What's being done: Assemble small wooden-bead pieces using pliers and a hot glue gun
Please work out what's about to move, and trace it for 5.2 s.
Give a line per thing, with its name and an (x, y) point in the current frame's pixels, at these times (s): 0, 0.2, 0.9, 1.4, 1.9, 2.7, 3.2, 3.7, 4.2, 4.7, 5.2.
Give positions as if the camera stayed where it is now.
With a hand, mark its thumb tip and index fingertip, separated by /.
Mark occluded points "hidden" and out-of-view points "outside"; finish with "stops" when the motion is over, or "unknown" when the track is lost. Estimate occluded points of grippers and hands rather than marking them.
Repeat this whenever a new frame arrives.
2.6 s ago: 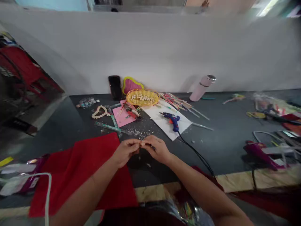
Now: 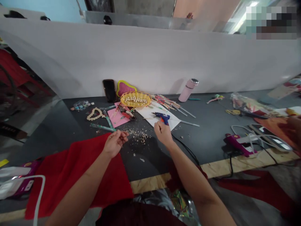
left hand: (121, 132)/(124, 135) (128, 136)/(128, 136) (141, 141)/(147, 139) (134, 139)/(139, 137) (150, 166)/(154, 156) (135, 139)/(136, 135) (133, 139)/(136, 138) (136, 140)/(138, 137) (138, 140)/(139, 140) (136, 138)/(137, 138) (129, 133)/(130, 134)
right hand: (155, 124)/(157, 131) (152, 127)/(154, 132) (152, 135)/(147, 134) (150, 136)/(144, 135) (149, 133)/(145, 131) (148, 130)/(147, 131) (149, 135)/(146, 134) (147, 135)/(146, 136) (145, 135)/(141, 135) (145, 135)/(141, 134) (146, 131)/(142, 129)

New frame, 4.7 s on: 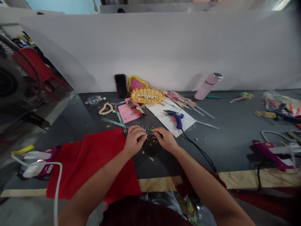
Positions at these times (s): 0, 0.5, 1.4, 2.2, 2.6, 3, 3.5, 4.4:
left hand: (145, 136)/(146, 136) (139, 131)/(140, 131) (138, 129)/(138, 128) (143, 134)/(144, 133) (145, 136)/(147, 136) (145, 137)/(145, 139) stops
right hand: (155, 133)/(151, 132) (156, 129)/(152, 127) (162, 126)/(158, 124) (154, 139)/(154, 140) (151, 134)/(150, 136) (146, 136)/(146, 137) (147, 136)/(145, 136) (149, 134)/(145, 134)

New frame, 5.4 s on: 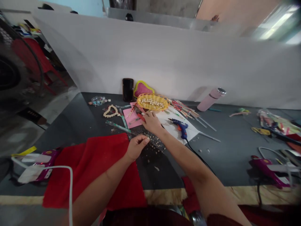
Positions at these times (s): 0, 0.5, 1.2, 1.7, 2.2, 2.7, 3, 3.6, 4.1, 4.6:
red-handled cutting pliers: (141, 115) (154, 108) (160, 138) (155, 143) stops
small wooden bead piece: (149, 139) (151, 141) (144, 133) (141, 133) (142, 133) (142, 134) (142, 134) stops
left hand: (149, 139)/(150, 141) (151, 141)/(151, 143) (143, 134)/(144, 135) (141, 135)/(142, 135) (141, 135)/(142, 137) (142, 136)/(142, 133) (142, 136)/(143, 134) (143, 136)/(143, 133) (142, 137)/(143, 135) (144, 137)/(143, 138)
right hand: (143, 122)/(144, 117) (154, 119)/(154, 118) (169, 152)/(158, 142) (166, 154)/(155, 146) (161, 153)/(155, 142) (162, 153)/(155, 138) (163, 152)/(155, 137) (163, 152)/(156, 138) (161, 153)/(155, 140) (162, 153)/(155, 137)

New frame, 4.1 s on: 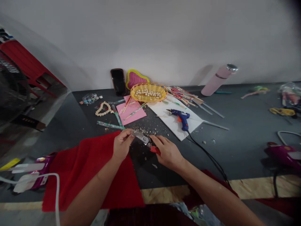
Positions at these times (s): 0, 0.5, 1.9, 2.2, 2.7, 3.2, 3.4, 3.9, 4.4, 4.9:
red-handled cutting pliers: (149, 144) (149, 143) (149, 143) (154, 136) (156, 135) (149, 141) (149, 142) (150, 144) stops
right hand: (158, 150)/(150, 137) (159, 150)/(150, 134) (158, 150)/(150, 136) (159, 145)/(155, 132) (160, 143)/(156, 140) (160, 147)/(153, 142) (159, 147)/(152, 142) (157, 151)/(150, 136) stops

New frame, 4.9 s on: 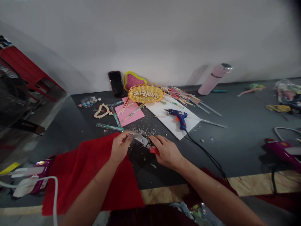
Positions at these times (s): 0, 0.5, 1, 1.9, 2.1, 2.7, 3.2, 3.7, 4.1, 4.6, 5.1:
red-handled cutting pliers: (147, 144) (148, 145) (153, 134) (147, 143) (147, 143) (145, 146) (149, 141) (156, 134) (151, 137) (151, 137) (148, 138)
small wooden bead piece: (132, 136) (132, 136) (134, 135) (131, 134) (130, 135) (130, 136) (133, 135) (133, 134) (133, 136) (146, 150) (148, 152)
left hand: (133, 136)/(135, 135) (134, 137)/(135, 137) (132, 135)/(135, 136) (131, 135)/(134, 134) (131, 136)/(135, 135) (130, 138)/(135, 136) (132, 135)/(134, 136) (132, 135)/(135, 137) (134, 137)/(137, 140) (147, 150)/(149, 154) (149, 151)/(151, 156)
right hand: (158, 151)/(149, 138) (158, 152)/(148, 138) (159, 143)/(155, 134) (158, 151)/(150, 145) (157, 151)/(150, 146) (154, 154)/(145, 139) (156, 147)/(152, 135) (160, 142)/(156, 139) (161, 147)/(152, 140) (158, 143)/(154, 141) (153, 146)/(151, 145)

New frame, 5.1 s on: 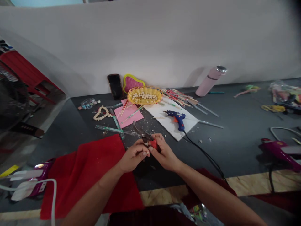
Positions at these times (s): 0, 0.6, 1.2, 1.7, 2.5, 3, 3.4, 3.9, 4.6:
red-handled cutting pliers: (147, 139) (148, 141) (150, 143) (147, 144) stops
small wooden bead piece: (146, 153) (143, 151) (131, 139) (128, 136) stops
chopsticks in green-printed wrapper: (112, 129) (112, 129) (112, 129) (112, 129) (107, 133) (108, 132) (108, 131) (108, 131) (110, 129)
left hand: (147, 152)/(149, 157) (144, 150)/(146, 155) (130, 138)/(133, 140) (128, 137)/(131, 139) (129, 137)/(131, 139) (128, 136)/(128, 135) (128, 136)/(127, 137) (127, 136)/(127, 137) (129, 137)/(130, 136)
right hand: (151, 147)/(150, 146) (155, 154)/(153, 149) (154, 151)/(151, 149) (154, 152)/(148, 148) (155, 151)/(151, 149) (152, 151)/(148, 148) (151, 152)/(147, 149) (150, 155)/(147, 152) (153, 153)/(149, 152)

